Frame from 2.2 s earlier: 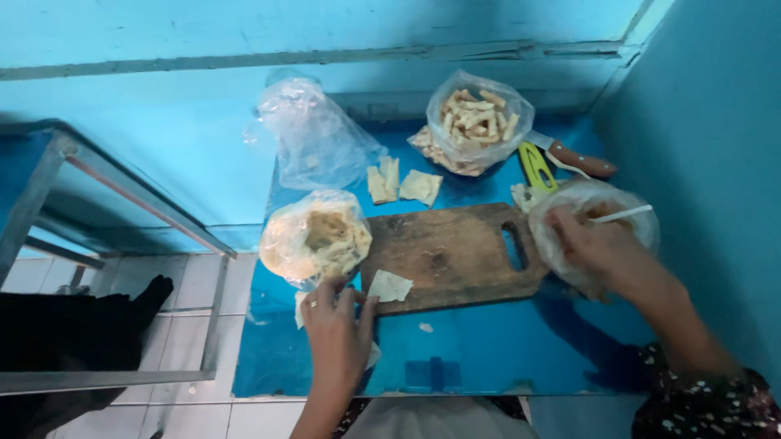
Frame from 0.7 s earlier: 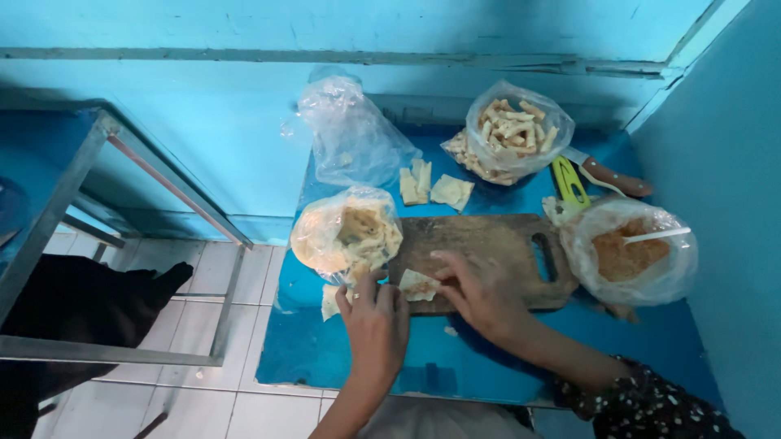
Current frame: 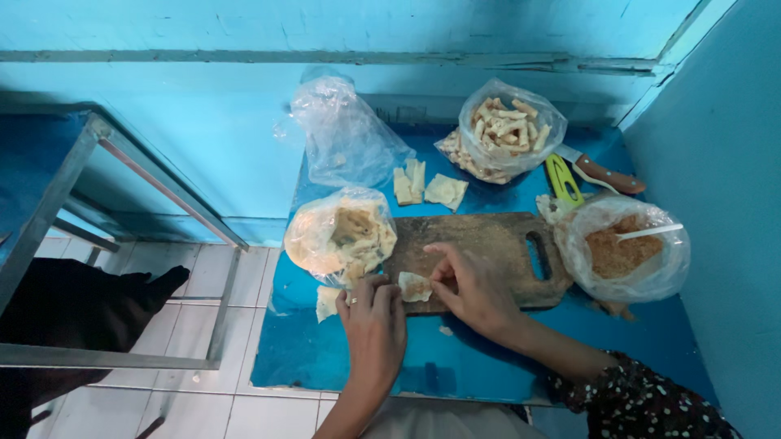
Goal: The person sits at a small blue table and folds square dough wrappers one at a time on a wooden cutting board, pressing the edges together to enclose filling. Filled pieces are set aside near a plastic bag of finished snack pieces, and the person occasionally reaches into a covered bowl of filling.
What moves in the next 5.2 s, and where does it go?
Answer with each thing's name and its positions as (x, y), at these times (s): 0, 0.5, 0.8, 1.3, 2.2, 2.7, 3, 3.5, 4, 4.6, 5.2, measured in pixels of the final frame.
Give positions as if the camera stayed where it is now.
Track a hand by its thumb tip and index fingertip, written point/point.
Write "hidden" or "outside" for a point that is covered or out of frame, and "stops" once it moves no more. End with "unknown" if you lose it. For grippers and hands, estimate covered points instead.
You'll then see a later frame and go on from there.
left hand: (398, 298)/(396, 290) (398, 302)/(403, 278) (405, 298)/(404, 283) (408, 292)/(403, 288) (406, 306)/(403, 291) (405, 292)/(406, 276) (403, 292)/(406, 286) (406, 291)/(402, 283) (400, 288)/(404, 281) (388, 272)/(388, 242) (424, 270)/(419, 243)
right hand: (433, 284)/(429, 248) (432, 290)/(431, 252) (437, 290)/(432, 253) (437, 290)/(433, 252) (427, 295)/(421, 262) (424, 284)/(425, 256) (419, 288)/(422, 259) (413, 282)/(415, 265) (417, 280)/(414, 257) (421, 282)/(403, 255) (444, 267)/(434, 217)

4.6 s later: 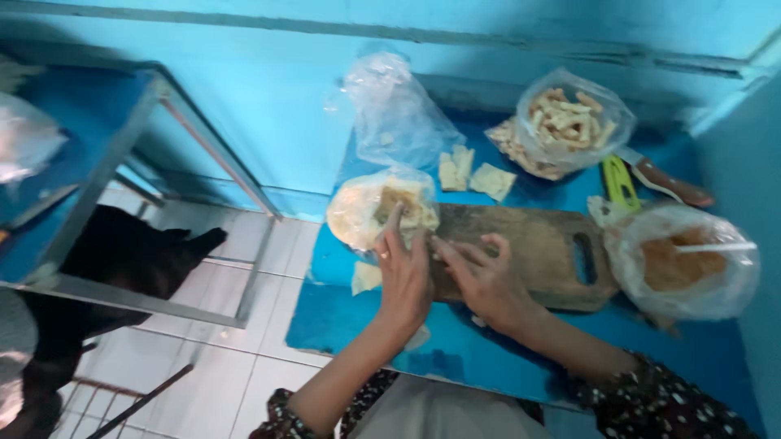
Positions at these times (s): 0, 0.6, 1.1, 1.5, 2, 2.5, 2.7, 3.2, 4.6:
square dough wrapper: (366, 278) (366, 278) (366, 278) (366, 278) (374, 281) (381, 284) (402, 281) (470, 280) (465, 266)
left hand: (420, 257)/(423, 227) (458, 260)/(455, 232) (443, 270)/(440, 265) (442, 278)/(438, 255) (402, 268)/(379, 231) (374, 286)/(366, 278) (394, 287)/(386, 275) (473, 286)/(477, 245) (450, 279)/(452, 271)
right hand: (451, 271)/(438, 242) (476, 260)/(472, 208) (478, 255)/(463, 227) (464, 267)/(454, 228) (567, 130)/(561, 116) (425, 281)/(411, 254) (428, 289)/(414, 248) (494, 282)/(485, 241) (466, 299)/(479, 248)

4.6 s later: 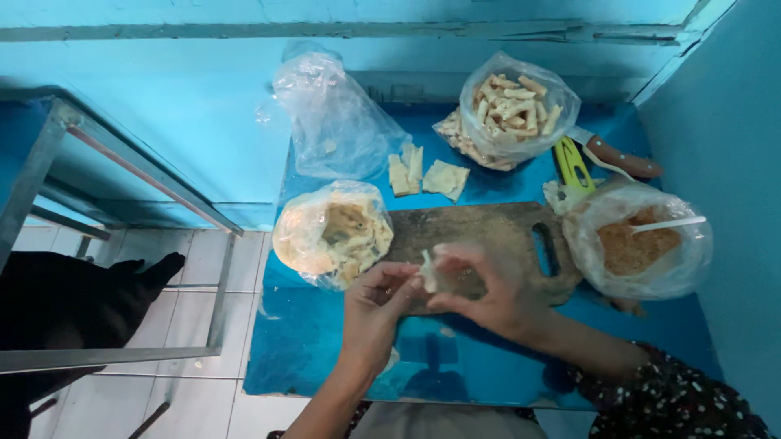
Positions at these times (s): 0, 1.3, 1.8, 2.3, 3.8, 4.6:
square dough wrapper: (428, 272) (440, 300) (409, 260) (417, 264) (417, 268) (410, 272)
left hand: (418, 283)/(419, 273) (427, 289)/(420, 252) (403, 268)/(405, 250) (406, 279)/(394, 268) (419, 303)/(416, 275) (407, 306)/(407, 277)
right hand: (436, 302)/(442, 249) (440, 273)/(422, 235) (440, 277)/(427, 213) (432, 268)/(421, 222) (413, 212)/(387, 220) (600, 228)/(611, 197)

